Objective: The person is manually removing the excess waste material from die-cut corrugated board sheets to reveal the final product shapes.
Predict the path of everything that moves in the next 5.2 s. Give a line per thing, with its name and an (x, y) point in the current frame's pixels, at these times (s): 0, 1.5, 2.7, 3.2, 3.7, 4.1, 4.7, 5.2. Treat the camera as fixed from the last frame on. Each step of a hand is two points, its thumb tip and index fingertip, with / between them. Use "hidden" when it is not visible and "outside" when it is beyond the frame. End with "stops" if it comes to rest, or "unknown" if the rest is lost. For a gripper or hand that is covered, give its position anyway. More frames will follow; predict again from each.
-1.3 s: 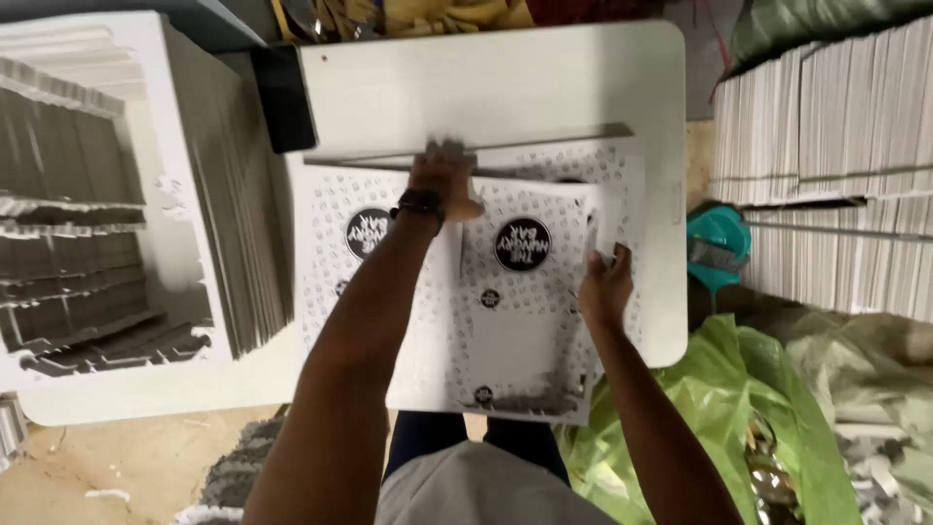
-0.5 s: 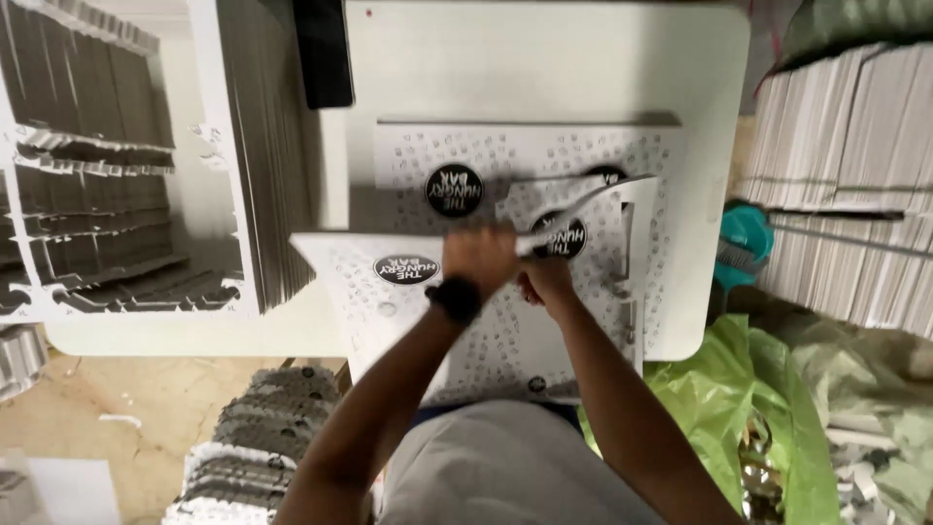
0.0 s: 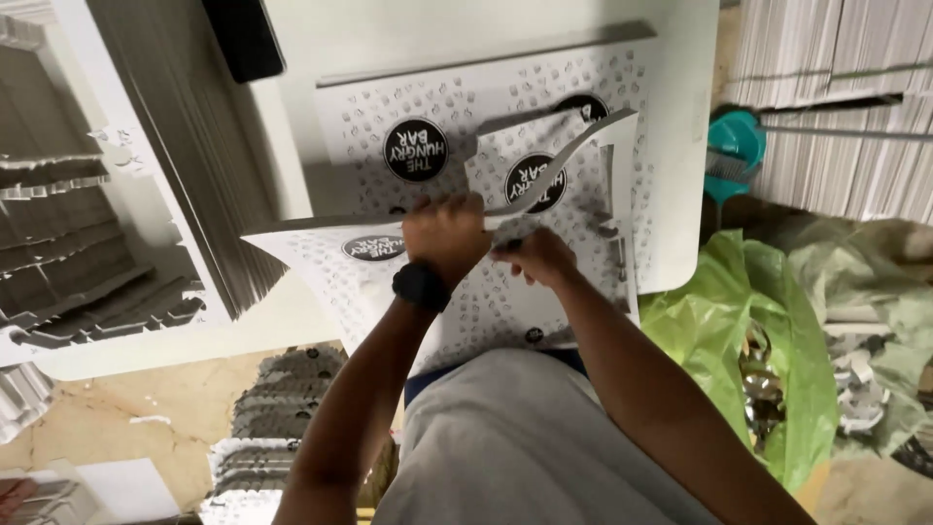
printed die-cut sheet stack with waste border: (466, 277) (464, 286) (469, 299) (455, 254) (477, 250) (473, 233) (464, 242) (465, 248)
left hand: (473, 209)/(473, 221) (464, 281)/(452, 296) (473, 296)/(456, 313) (457, 194)/(439, 179) (415, 369)/(389, 387) (428, 340)/(412, 338) (456, 347)/(454, 347) (438, 343)/(427, 335)
right hand: (490, 251)/(511, 270) (492, 250)/(508, 261) (475, 281)/(491, 283) (502, 276)/(508, 286) (490, 278)/(513, 289) (507, 287)/(523, 299) (484, 318)/(508, 318) (489, 320)/(509, 317)

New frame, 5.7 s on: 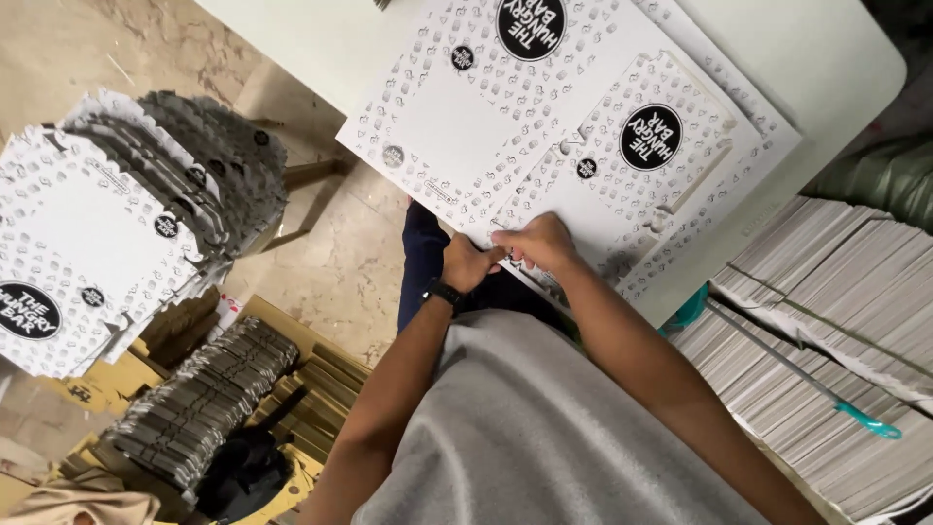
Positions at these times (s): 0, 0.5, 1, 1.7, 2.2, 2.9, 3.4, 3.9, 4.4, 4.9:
printed die-cut sheet stack with waste border: (542, 139) (538, 141) (545, 138) (538, 114) (542, 106) (556, 102) (579, 114) (556, 110) (529, 106) (529, 106)
bundle of printed box blanks: (620, 178) (617, 174) (619, 174) (607, 168) (612, 175) (638, 169) (582, 195) (473, 246) (22, 268) (85, 243)
left hand: (510, 244)/(486, 243) (491, 247)/(465, 248) (466, 185)/(461, 213) (462, 180)/(456, 208) (554, 286)/(552, 269) (610, 279)/(612, 266) (653, 282)/(654, 235) (200, 279)/(213, 256) outside outside
right hand: (492, 236)/(516, 256) (490, 231)/(509, 253) (492, 242)/(510, 255) (505, 237)/(511, 241) (597, 282)/(602, 294) (608, 280)/(596, 280) (729, 396)/(727, 391) unknown

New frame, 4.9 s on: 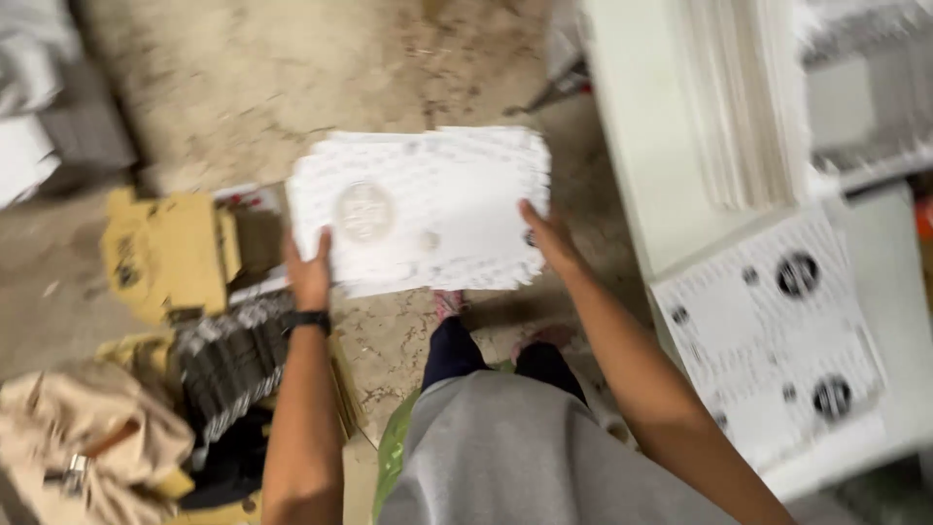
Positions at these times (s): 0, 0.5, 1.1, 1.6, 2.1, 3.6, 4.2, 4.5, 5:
printed die-cut sheet stack with waste border: (773, 335) (773, 335) (817, 371) (808, 366) (822, 349) (858, 361) (858, 352) (829, 351) (817, 357)
bundle of printed box blanks: (423, 211) (470, 205) stops
left hand: (326, 224)/(285, 228) (633, 318)/(625, 315) (682, 328)/(657, 322) (676, 328)/(648, 329) (719, 340)/(684, 339) (770, 283)/(751, 270) (764, 277)/(745, 268) (741, 270)/(724, 259) (715, 281)/(680, 269)
right hand: (522, 201)/(547, 204) (727, 403)/(761, 404) (738, 483)/(744, 472) (705, 352)/(758, 306) (686, 343)/(747, 301) (741, 280)/(723, 298) (727, 278)/(720, 293) (716, 279)/(713, 291) (730, 284)/(724, 291)

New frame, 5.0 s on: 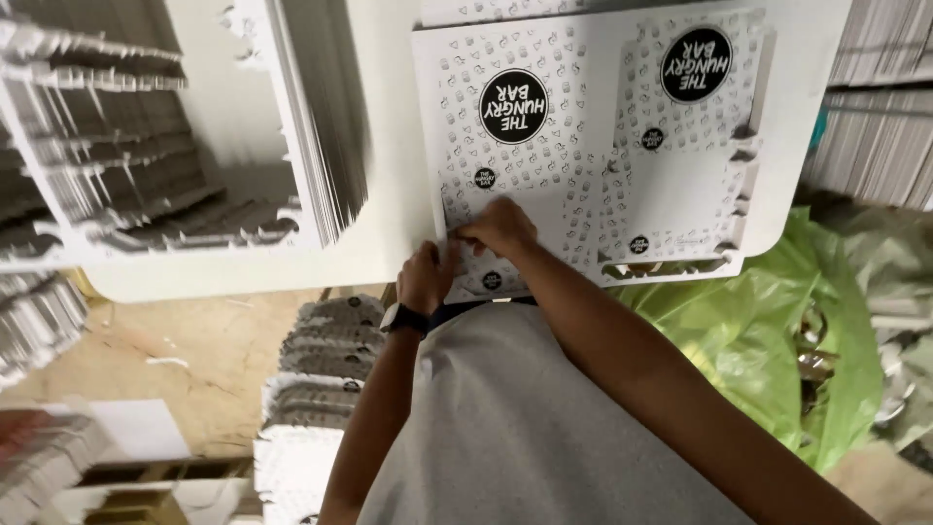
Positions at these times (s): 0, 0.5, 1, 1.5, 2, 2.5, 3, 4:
left hand: (456, 237)/(439, 250) (467, 245)/(456, 254) (449, 270)/(440, 278) (484, 288)/(475, 287) (475, 287)/(460, 293) (464, 262)/(460, 279) (469, 266)/(459, 278) (583, 254)/(616, 223)
right hand: (462, 228)/(469, 238) (462, 267)/(484, 274) (459, 274)/(478, 280) (466, 289)/(498, 290) (467, 284)/(491, 286) (475, 271)/(494, 272) (480, 266)/(493, 264) (615, 260)/(575, 264)

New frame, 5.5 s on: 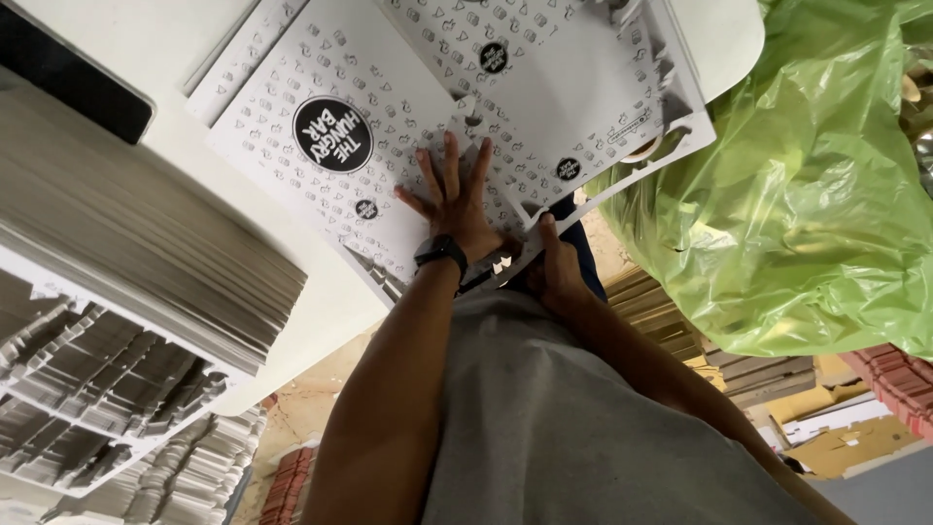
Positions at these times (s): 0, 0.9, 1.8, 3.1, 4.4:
printed die-cut sheet stack with waste border: (459, 124) (449, 125) (457, 130) (441, 130) (417, 140)
left hand: (495, 237)/(485, 141) (492, 234)/(479, 145) (480, 226)/(481, 148) (304, 186)/(279, 180) (253, 165)/(288, 194)
right hand: (547, 213)/(536, 257) (533, 217)/(523, 252) (509, 247)/(522, 234) (530, 261)/(548, 278) (299, 182)/(323, 201)

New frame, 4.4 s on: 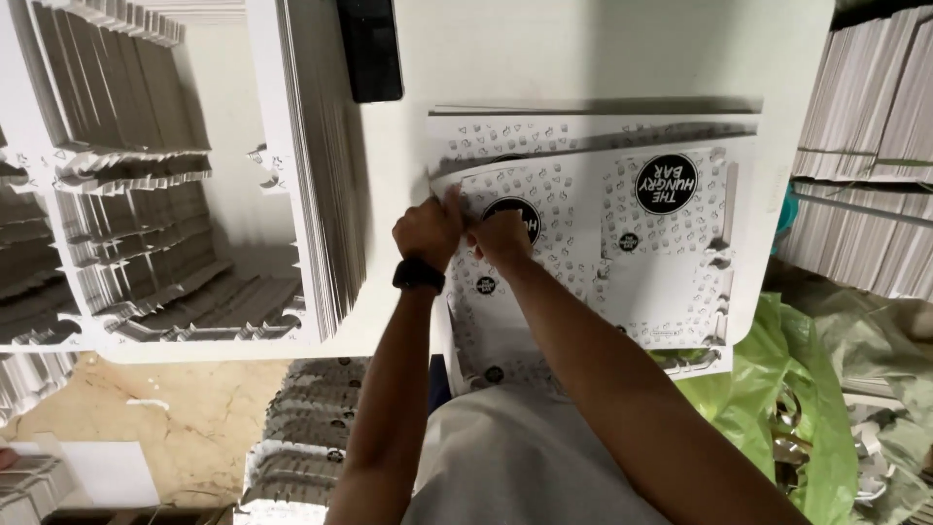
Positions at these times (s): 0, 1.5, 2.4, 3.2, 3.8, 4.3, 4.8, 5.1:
printed die-cut sheet stack with waste border: (586, 262) (574, 265) (585, 254) (578, 266) (590, 280) (608, 280) (598, 272) (651, 306)
left hand: (460, 194)/(443, 223) (439, 226)/(459, 257) (464, 315)/(475, 308) (475, 254)/(424, 214) (541, 224)/(488, 194) (580, 284)/(536, 211) (577, 286)/(534, 209) (549, 237)/(538, 204)
right hand: (461, 223)/(471, 247) (458, 293)/(479, 301) (485, 299)/(514, 280) (581, 200)/(591, 184) (572, 246)/(583, 240) (594, 223)/(576, 251) (630, 242)/(608, 300) (696, 284)/(655, 336)

